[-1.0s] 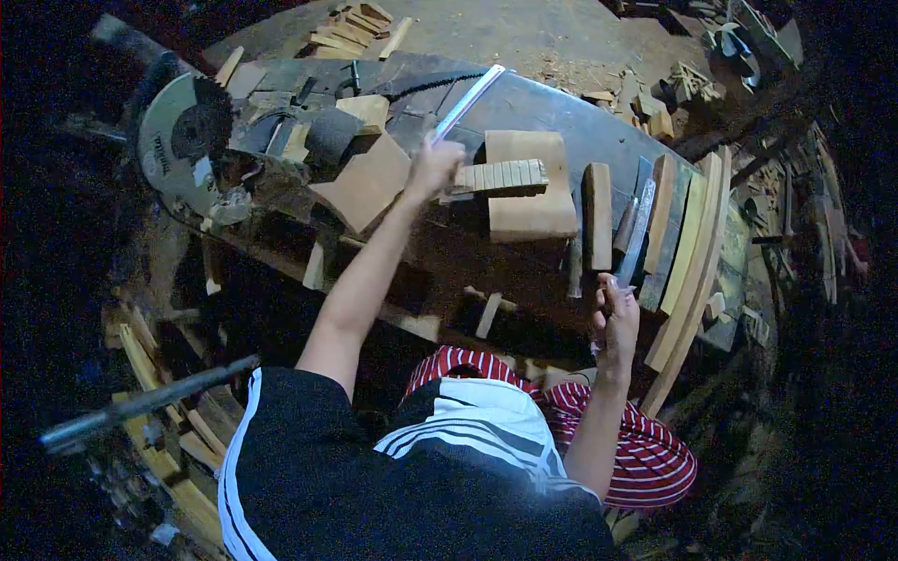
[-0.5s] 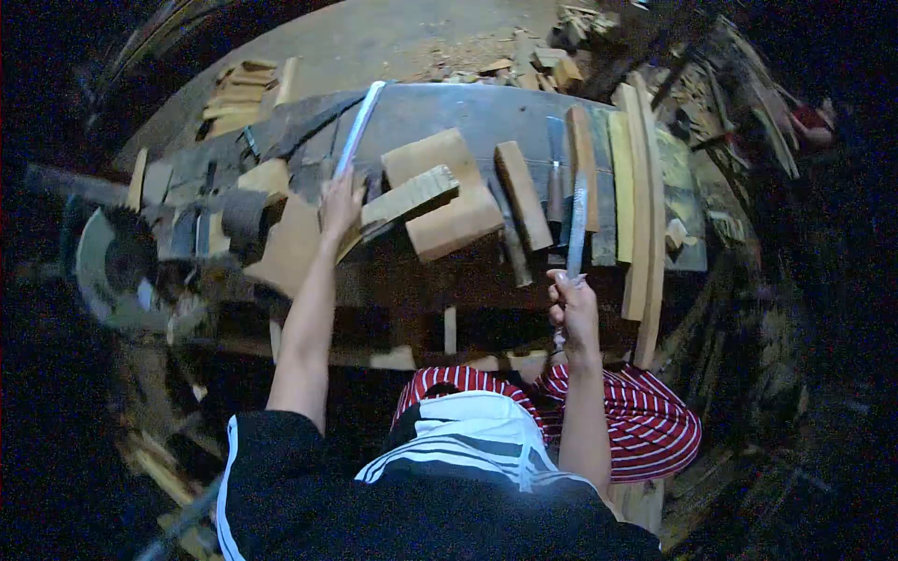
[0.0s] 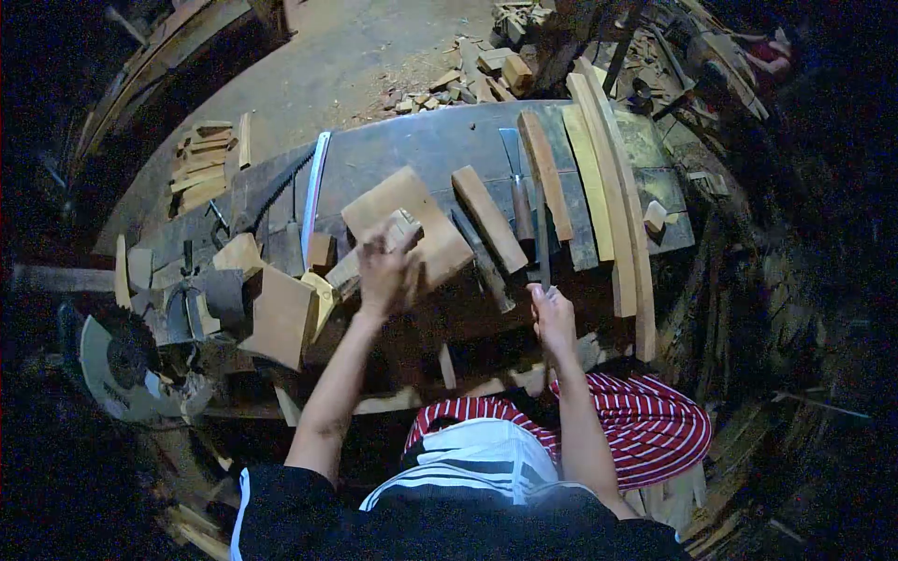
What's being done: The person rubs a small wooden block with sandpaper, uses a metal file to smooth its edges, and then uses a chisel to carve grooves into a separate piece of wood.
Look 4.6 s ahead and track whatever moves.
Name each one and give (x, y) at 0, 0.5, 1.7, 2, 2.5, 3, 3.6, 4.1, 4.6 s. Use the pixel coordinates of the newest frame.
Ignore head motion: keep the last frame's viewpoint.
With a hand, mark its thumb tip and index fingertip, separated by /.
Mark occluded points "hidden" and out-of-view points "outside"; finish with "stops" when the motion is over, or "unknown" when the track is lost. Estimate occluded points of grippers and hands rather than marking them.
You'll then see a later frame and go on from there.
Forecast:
flat metal file: (542, 250) (579, 201) (569, 199) (569, 199) (569, 199) (569, 199) hidden hidden hidden
narrow chisel with wooden handle: (484, 262) (484, 262) (484, 262) (476, 272) (471, 270) (496, 288) (482, 302) (464, 305) (456, 299)
pale grooved wood strip: (368, 252) (368, 252) (368, 252) (368, 252) (368, 252) (365, 252) (413, 270) (414, 272) (408, 256)
left hand: (414, 253)/(405, 225) (448, 254)/(441, 231) (444, 252)/(435, 230) (442, 250)/(432, 234) (430, 254)/(422, 236) (357, 273)/(335, 257) (409, 290)/(396, 271) (426, 304)/(393, 277) (393, 296)/(377, 258)
right hand: (537, 289)/(533, 293) (579, 230)/(591, 221) (485, 288)/(496, 257) (475, 266)/(477, 257) (487, 283)/(467, 286) (507, 302)/(488, 301) (487, 337)/(495, 306) (473, 342)/(482, 304) (474, 343)/(478, 303)

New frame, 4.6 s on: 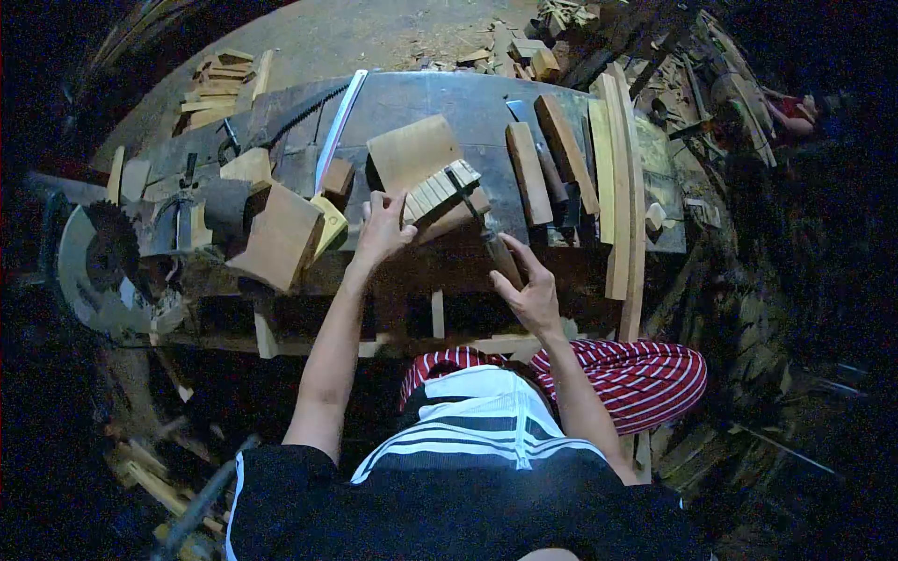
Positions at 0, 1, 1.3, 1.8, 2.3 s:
narrow chisel with wooden handle: (485, 229) (520, 200) (516, 186) (531, 192) (514, 181)
pale grooved wood strip: (429, 195) (443, 211) stops
left hand: (409, 229)/(402, 189) (429, 232)/(423, 199) stops
right hand: (496, 275)/(506, 236) (524, 221)/(537, 198) (516, 200)/(528, 177) (532, 200)/(543, 184) (508, 186)/(524, 168)

